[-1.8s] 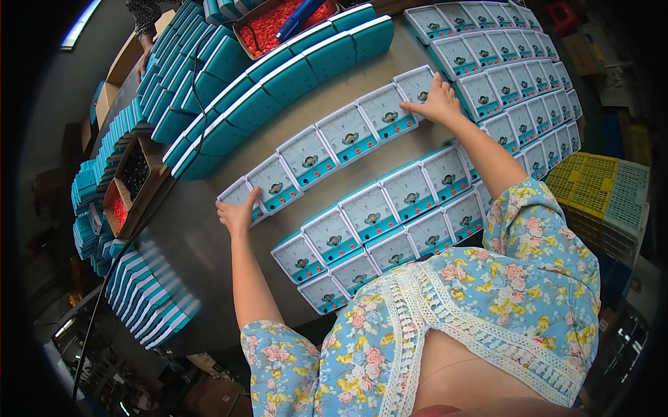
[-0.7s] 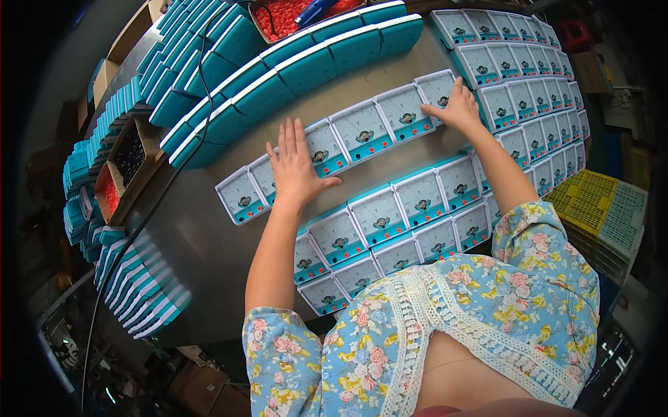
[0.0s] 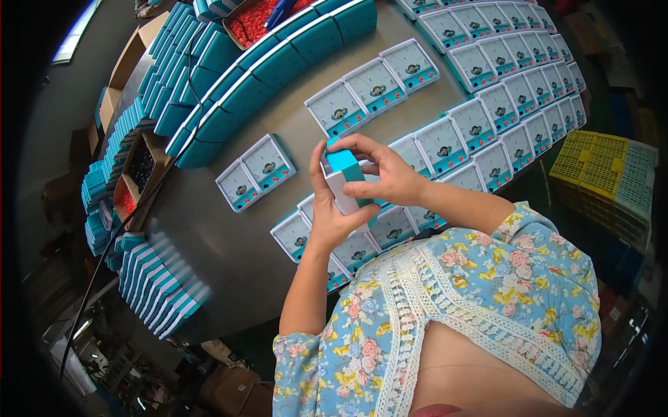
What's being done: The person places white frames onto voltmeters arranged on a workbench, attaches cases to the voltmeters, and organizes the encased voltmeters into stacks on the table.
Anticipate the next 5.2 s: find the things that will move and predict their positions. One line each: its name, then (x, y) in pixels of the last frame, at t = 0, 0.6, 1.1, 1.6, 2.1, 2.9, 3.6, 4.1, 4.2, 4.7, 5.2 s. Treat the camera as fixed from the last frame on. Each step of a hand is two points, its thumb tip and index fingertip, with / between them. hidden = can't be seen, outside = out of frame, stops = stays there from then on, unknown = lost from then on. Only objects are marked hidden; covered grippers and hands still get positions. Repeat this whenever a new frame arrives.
row of six teal and white voltmeters: (318, 127) (317, 121) (318, 126) (299, 114) (273, 79) stops
teal and white voltmeter: (348, 182) (298, 130) (294, 137) (277, 127) (256, 102) (256, 102) (256, 102) hidden hidden hidden hidden
row of six teal and white voltmeters: (392, 170) (392, 170) (392, 170) (392, 170) (392, 170) (350, 160) (323, 132) (287, 94) stops
left hand: (377, 210)/(325, 142) (317, 123)/(272, 117) (285, 140)/(236, 143) (226, 168)/(208, 185) (261, 215)/(241, 219) (284, 214)/(243, 223) (260, 185)/(227, 202) (200, 159)/(199, 174) (199, 159)/(193, 171) (231, 216)/(213, 222) (338, 260)/(297, 267)
right hand: (350, 188)/(333, 149) (399, 82)/(405, 64) (409, 68)/(426, 43) (379, 49)/(411, 43) (436, 114)/(461, 76) (428, 130)/(468, 96) (402, 93)/(435, 58) (373, 14)/(402, 7) outside (452, 54)/(442, 21) (456, 198)/(494, 169)

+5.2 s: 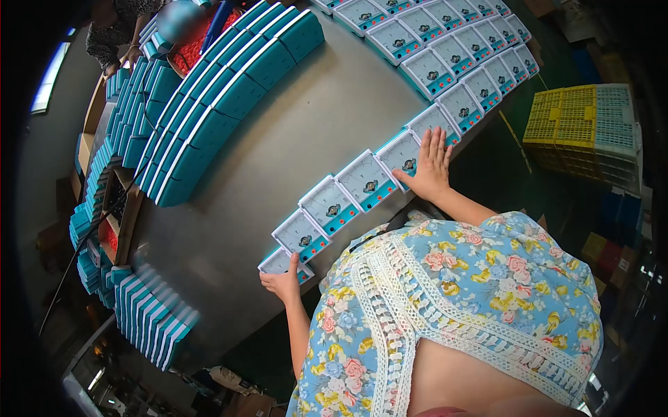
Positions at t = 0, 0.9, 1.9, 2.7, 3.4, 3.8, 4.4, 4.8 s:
row of six teal and white voltmeters: (350, 193) (331, 189) (311, 174) (244, 123) (241, 115) stops
row of five teal and white voltmeters: (496, 79) (496, 79) (496, 79) (496, 79) (492, 85) (492, 100) (466, 116) (468, 116)
left hand: (296, 256)/(261, 270) (260, 251)/(246, 261) (253, 229)/(224, 248) (165, 191)/(170, 200) (449, 131)/(425, 126) (472, 134)/(439, 130) (431, 145)/(385, 157) (437, 143)/(389, 156)
right hand: (397, 169)/(430, 130) (400, 118)/(412, 81) (368, 117)/(398, 73) (295, 22)/(317, 13) (526, 55)/(540, 51) (523, 76)/(531, 65) (517, 97)/(511, 56) (508, 92)/(519, 66)

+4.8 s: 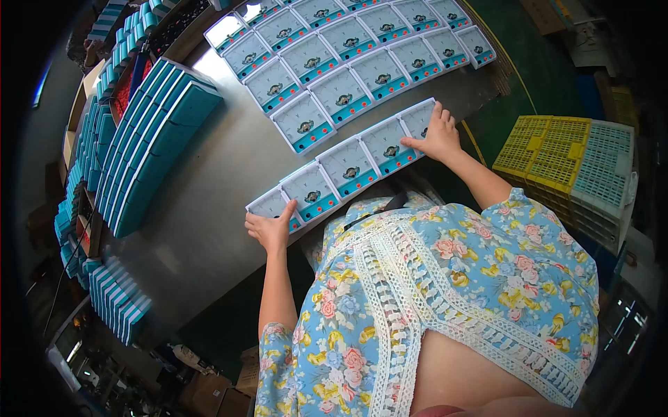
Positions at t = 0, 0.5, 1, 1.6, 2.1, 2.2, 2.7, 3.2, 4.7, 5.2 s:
row of five teal and white voltmeters: (348, 169) (266, 223) (187, 218) (157, 185) stops
row of five teal and white voltmeters: (380, 76) (380, 76) (380, 76) (380, 76) (380, 77) (381, 77) (374, 95) (277, 177) (169, 195) (169, 195)
left hand: (291, 206)/(247, 214) (224, 251)/(196, 255) (161, 248)/(149, 257) (148, 236)/(142, 244) (300, 131)/(270, 133) (311, 120)/(274, 124) (318, 147)/(270, 154) (235, 215)/(202, 226) (143, 248)/(141, 260) (262, 123)/(234, 130)
right hand: (408, 140)/(442, 102) (322, 205)/(350, 154) (205, 192)/(219, 149) (311, 49)/(321, 31) (463, 36)/(475, 24) (455, 39)/(468, 25) (416, 61)/(443, 41) (328, 143)/(362, 99) (271, 100)/(285, 64) (450, 11)/(473, 7)

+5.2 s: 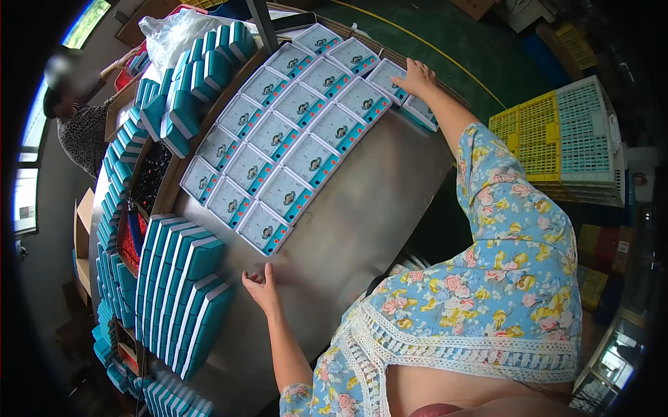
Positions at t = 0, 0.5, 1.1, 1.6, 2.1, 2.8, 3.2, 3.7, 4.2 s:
row of six teal and white voltmeters: (325, 144) (326, 181) (296, 295) (299, 290) (251, 343) (220, 330) stops
row of six teal and white voltmeters: (286, 119) (286, 119) (286, 119) (286, 119) (286, 119) (286, 119) (292, 115) (305, 131) (306, 271)
left hand: (267, 266)/(245, 273) (300, 267)/(275, 287) (270, 345)/(252, 356) (270, 341)/(251, 354) (231, 371)/(218, 376) (194, 368)/(184, 374) (247, 237)/(212, 240) (271, 220)/(247, 237) (289, 334)/(271, 352)
right hand: (391, 81)/(410, 62) (366, 103)/(376, 80) (338, 233)/(344, 191) (333, 244)/(349, 197) (276, 317)/(280, 283) (240, 282)/(238, 250) (340, 66)/(353, 48) (341, 66)/(360, 36) (345, 194)/(345, 157)

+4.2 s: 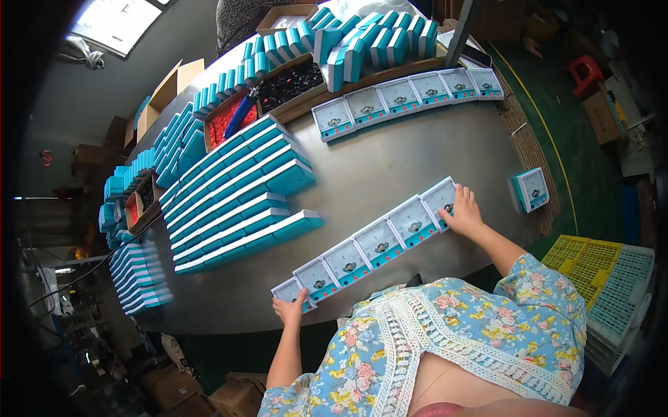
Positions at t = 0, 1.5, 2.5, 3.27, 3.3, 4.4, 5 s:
row of six teal and white voltmeters: (363, 251) (260, 271) (255, 260) stops
row of six teal and white voltmeters: (415, 93) (415, 93) (415, 93) (415, 93) (415, 93) (412, 98) (443, 165)
teal and white voltmeter: (531, 190) (531, 190) (527, 186) (376, 235) (377, 231) hidden (293, 196)
left hand: (306, 292)/(275, 297) (206, 282)/(195, 284) (353, 264)/(338, 254) (360, 228)/(360, 229) (359, 222)/(360, 225) (348, 118)/(313, 120) (405, 237)/(361, 240)
right hand: (443, 211)/(460, 184) (313, 248)/(342, 246) (516, 195)/(541, 172) (390, 228)/(388, 218) (384, 223)/(383, 215) (479, 85)/(500, 80) (482, 116)/(497, 94)

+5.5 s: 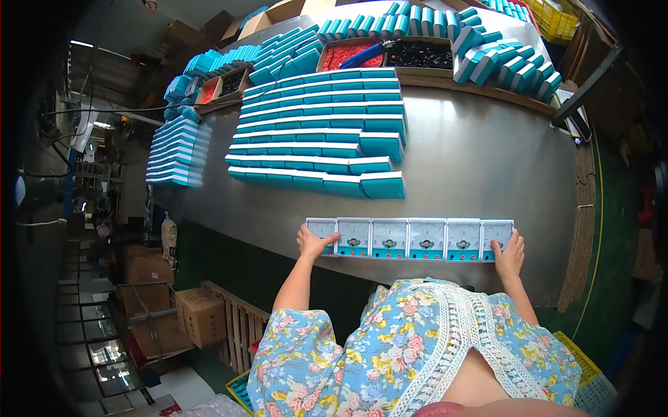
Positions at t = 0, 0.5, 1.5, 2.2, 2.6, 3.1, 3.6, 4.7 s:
row of six teal and white voltmeters: (408, 239) (413, 239) (313, 206) (317, 201) stops
stack of six teal and white voltmeters: hidden hidden hidden (380, 158) (380, 158) (382, 159) (388, 172) (494, 90)
left hand: (338, 238)/(305, 225) (339, 239)/(306, 229) (248, 191)/(239, 187) (231, 156)/(238, 156) (231, 154)/(228, 152) (374, 131)/(380, 106) (389, 147)/(401, 122) (475, 76)/(458, 47)
right hand: (494, 243)/(517, 230) (480, 243)/(517, 229) (370, 208)/(400, 222) (383, 160)/(398, 164) (402, 175)/(424, 178) (373, 203)/(381, 219) (388, 195)/(384, 202) (522, 118)/(526, 124)

